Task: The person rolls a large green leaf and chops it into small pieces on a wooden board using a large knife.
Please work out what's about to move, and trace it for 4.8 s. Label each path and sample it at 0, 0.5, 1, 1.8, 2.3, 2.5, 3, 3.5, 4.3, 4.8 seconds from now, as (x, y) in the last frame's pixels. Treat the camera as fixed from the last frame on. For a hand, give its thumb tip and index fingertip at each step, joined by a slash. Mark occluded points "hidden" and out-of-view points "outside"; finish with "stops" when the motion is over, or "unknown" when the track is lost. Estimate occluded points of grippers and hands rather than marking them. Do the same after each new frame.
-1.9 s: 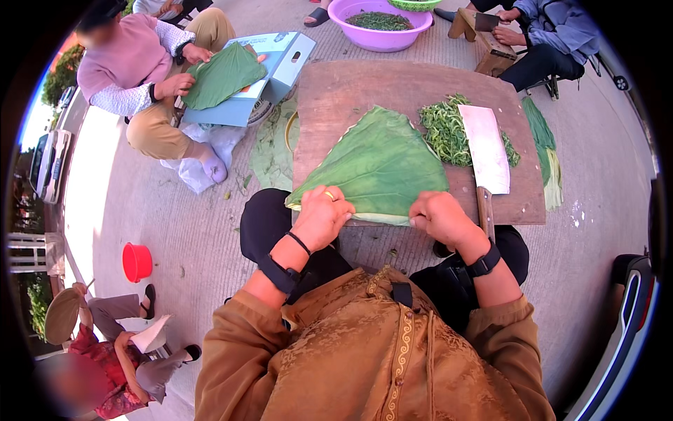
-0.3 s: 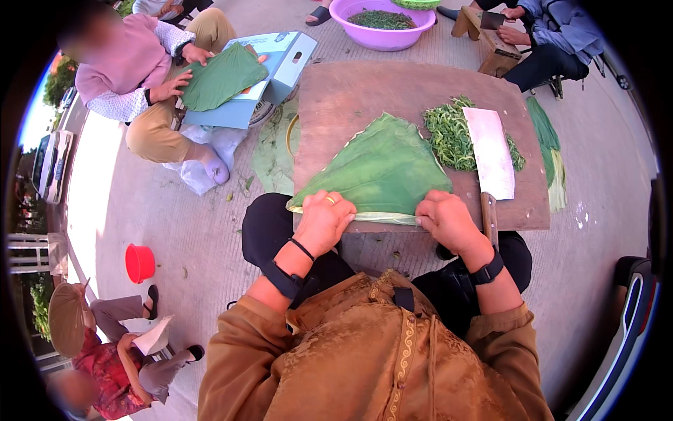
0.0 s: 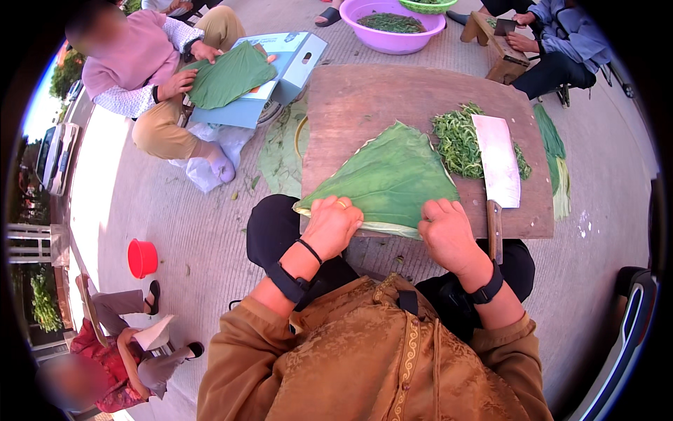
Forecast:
left hand: (371, 234)/(371, 232) (367, 226)/(370, 225) (370, 228)/(369, 221) (369, 225)/(367, 220) (353, 221)/(359, 216) (354, 219)/(358, 216) (356, 221)/(361, 216) (362, 221)/(362, 215) (360, 227)/(367, 223) (359, 223)/(359, 218)
right hand: (438, 245)/(442, 244) (438, 242)/(433, 239) (436, 241)/(434, 234) (437, 244)/(435, 240) (435, 238)/(435, 233) (435, 235)/(436, 230) (438, 234)/(439, 229) (436, 237)/(437, 228) (434, 245)/(432, 238) (419, 237)/(422, 233)

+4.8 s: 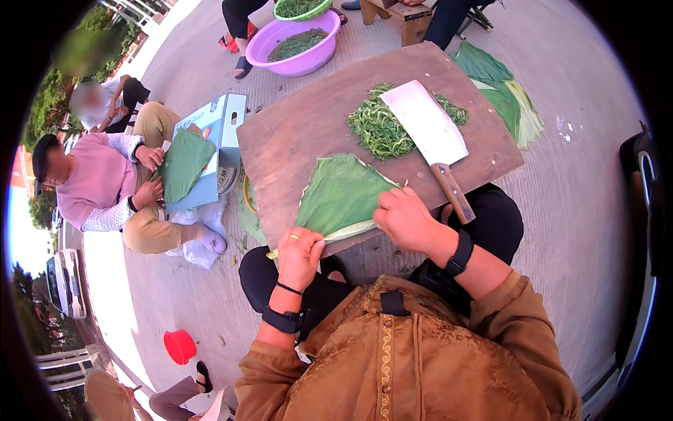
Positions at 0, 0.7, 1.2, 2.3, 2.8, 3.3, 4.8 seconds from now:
large green leaf: (342, 200) (339, 202) (338, 197) (333, 194) (318, 199) (337, 210) (339, 212)
left hand: (336, 252)/(334, 248) (334, 252)/(337, 247) (347, 244)/(347, 236) (355, 224)/(350, 218) (338, 235)/(334, 230) (363, 246)/(363, 234) (349, 248)/(349, 240)
right hand: (395, 239)/(396, 235) (392, 239)/(394, 235) (389, 225)/(392, 223) (393, 225)/(395, 218) (399, 225)/(390, 215) (390, 249)/(386, 240) (391, 233)/(395, 230)

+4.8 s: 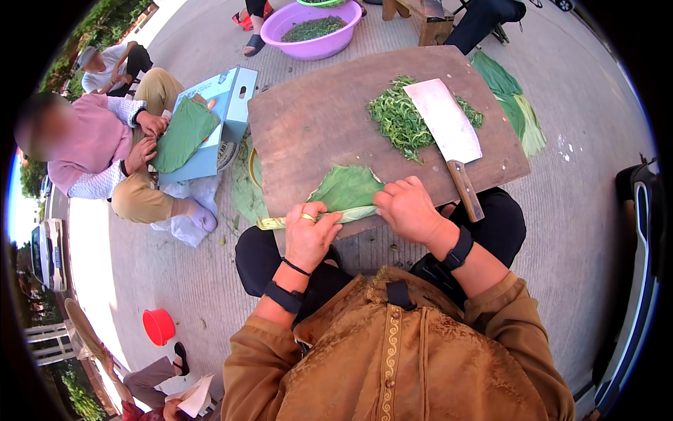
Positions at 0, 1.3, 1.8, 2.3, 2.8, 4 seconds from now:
large green leaf: (344, 197) (343, 197) (347, 200) (348, 197) (345, 210) (344, 208)
left hand: (349, 235)/(350, 226) (345, 227)/(345, 219) (346, 226)/(346, 219) (346, 216)/(340, 197) (341, 227)/(345, 222) (335, 226)/(341, 217)
right hand: (394, 224)/(398, 222) (394, 221)/(395, 217) (392, 222)/(395, 219) (388, 208)/(388, 186) (392, 222)/(380, 211) (396, 225)/(385, 214)

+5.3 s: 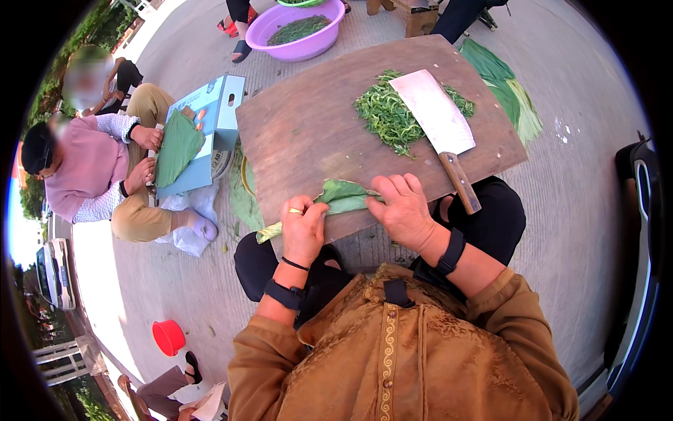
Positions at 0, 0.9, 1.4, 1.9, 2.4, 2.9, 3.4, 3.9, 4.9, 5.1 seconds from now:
left hand: (333, 226)/(339, 219) (336, 227)/(338, 221) (348, 214)/(349, 206) (362, 207)/(361, 199) (362, 207)/(361, 199) (350, 211)/(349, 205) (354, 218)/(352, 212) (356, 194)/(353, 190) (364, 188)/(360, 187) (366, 189)/(363, 188)
right hand: (392, 222)/(385, 214) (386, 223)/(388, 223) (393, 212)/(388, 209) (389, 212)/(391, 206) (391, 211)/(392, 206) (380, 211)/(382, 207) (385, 215)/(389, 213) (380, 206)/(381, 204) (385, 194)/(382, 187) (387, 195)/(383, 187)

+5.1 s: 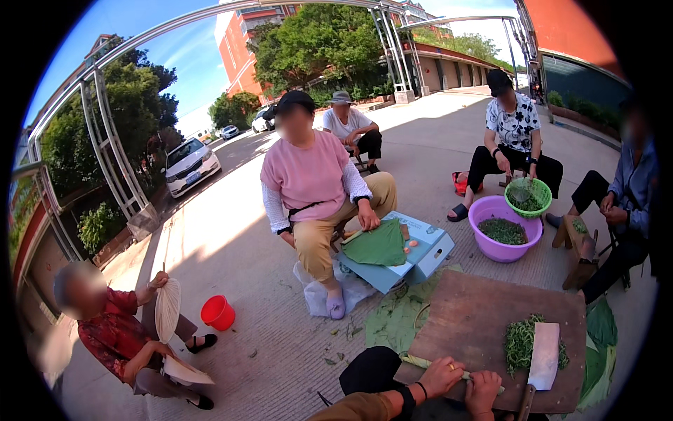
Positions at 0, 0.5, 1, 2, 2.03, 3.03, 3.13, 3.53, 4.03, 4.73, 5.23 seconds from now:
left hand: (472, 384)/(471, 381) (470, 384)/(470, 381) (490, 392)/(488, 389) (473, 393)/(471, 390) (472, 393)/(471, 390) (467, 389)/(465, 387) (466, 390)/(465, 388) (465, 388)/(462, 386) (466, 392)/(464, 390) (461, 388)/(459, 386) unknown
right hand: (479, 397)/(483, 390) (478, 397)/(482, 391) (471, 395)/(476, 389) (468, 399)/(471, 396) (468, 399)/(471, 396) (470, 400)/(475, 398) (470, 402)/(475, 399) (467, 398)/(472, 397) stops

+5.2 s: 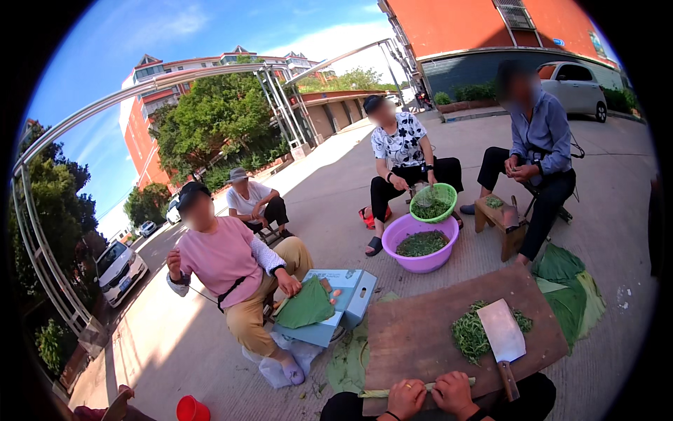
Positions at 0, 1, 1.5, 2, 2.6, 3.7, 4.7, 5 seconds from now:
large green leaf: (428, 387) (415, 393) (415, 391) (427, 393) (429, 390) (426, 378) (426, 401) (433, 403)
right hand: (445, 404)/(450, 403) (440, 406)/(437, 404) (433, 407)/(432, 405) (438, 406)/(437, 403) (446, 402)/(443, 400) (410, 337)/(407, 301) outside outside

